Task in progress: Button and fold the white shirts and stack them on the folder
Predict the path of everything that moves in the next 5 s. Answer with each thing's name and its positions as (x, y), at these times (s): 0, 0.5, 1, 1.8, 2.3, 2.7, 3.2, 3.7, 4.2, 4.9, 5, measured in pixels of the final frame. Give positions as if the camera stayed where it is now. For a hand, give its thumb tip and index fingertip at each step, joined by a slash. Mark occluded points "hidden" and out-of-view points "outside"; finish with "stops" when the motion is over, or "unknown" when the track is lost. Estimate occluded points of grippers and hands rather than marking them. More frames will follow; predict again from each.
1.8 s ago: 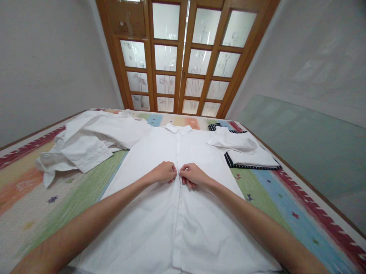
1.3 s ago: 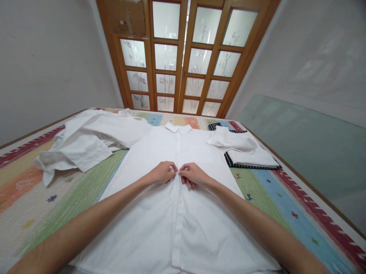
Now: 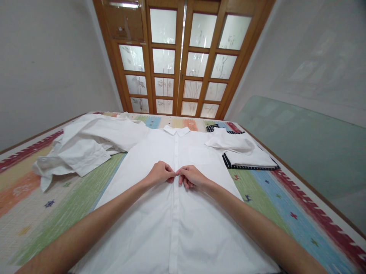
left hand: (177, 175)/(174, 178) (173, 175)/(173, 179) (173, 173)/(172, 177) (172, 176)/(172, 179) (170, 178)/(175, 179) (172, 181)/(173, 181) (167, 191)/(171, 193) (167, 206)/(175, 208) (173, 213)/(176, 211) (174, 208)/(173, 203) (174, 209)/(172, 202)
right hand: (179, 174)/(176, 176) (178, 178)/(177, 178) (176, 175)/(177, 177) (178, 176)/(176, 178) (177, 176)/(174, 176) (179, 175)/(177, 176) (176, 191)/(175, 185) (173, 208)/(177, 208) (183, 210)/(180, 212) (179, 209)/(178, 213) (179, 208)/(179, 213)

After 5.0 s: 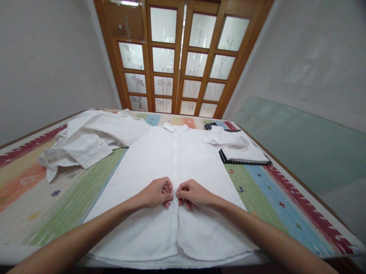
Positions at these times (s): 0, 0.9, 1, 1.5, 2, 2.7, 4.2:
left hand: (174, 197)/(172, 192) (172, 200)/(171, 204) (171, 200)/(171, 205) (174, 199)/(171, 202) (173, 197)/(170, 203) (170, 200)/(168, 205) (165, 185)/(169, 179)

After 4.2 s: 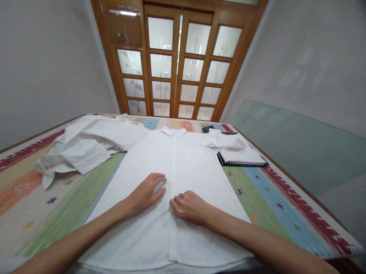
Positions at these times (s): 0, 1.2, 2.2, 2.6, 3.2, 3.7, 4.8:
left hand: (164, 189)/(168, 183) (151, 156)/(149, 148) (144, 154)/(139, 152) (130, 150)/(126, 150) (123, 143)/(120, 139) (130, 150)/(120, 132) unknown
right hand: (176, 205)/(176, 208) (167, 224)/(154, 199) unknown

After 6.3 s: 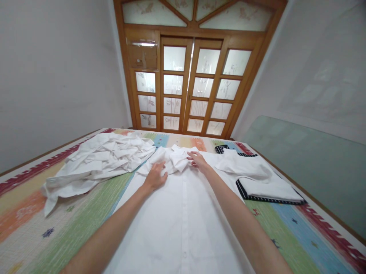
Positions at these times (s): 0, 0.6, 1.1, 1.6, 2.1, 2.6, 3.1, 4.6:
left hand: (166, 173)/(167, 163) (165, 175)/(166, 173) (166, 171)/(160, 179) (160, 146)/(163, 147) (165, 150)/(169, 154) (154, 144)/(151, 149) (150, 149)/(152, 149) unknown
right hand: (187, 153)/(189, 153) (199, 141)/(201, 140) (216, 172)/(221, 176) (205, 172)/(209, 176) (206, 173)/(209, 178) (206, 170)/(210, 178) (210, 164)/(216, 168) (204, 165)/(207, 166)

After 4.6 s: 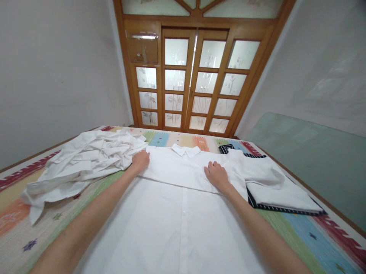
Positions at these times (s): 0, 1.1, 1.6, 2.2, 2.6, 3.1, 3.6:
right hand: (206, 167)/(209, 168) (218, 167)/(221, 172) (198, 165)/(200, 164) unknown

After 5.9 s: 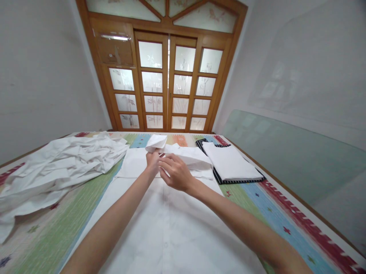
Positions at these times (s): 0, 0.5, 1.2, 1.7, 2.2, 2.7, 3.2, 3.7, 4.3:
left hand: (163, 150)/(168, 147) (154, 142)/(153, 135) (133, 160)/(133, 160) (128, 166)/(120, 162) (126, 167)/(121, 158) (128, 168)/(130, 164) (129, 168)/(129, 161) (129, 169)/(131, 164) (125, 169)/(128, 166)
right hand: (159, 170)/(158, 170) (192, 165)/(191, 162) (195, 163)/(196, 170) (195, 154)/(192, 153) (198, 149)/(198, 148) (193, 152)/(194, 150) (200, 172)/(200, 163) (208, 169)/(205, 169) (203, 164)/(201, 164)

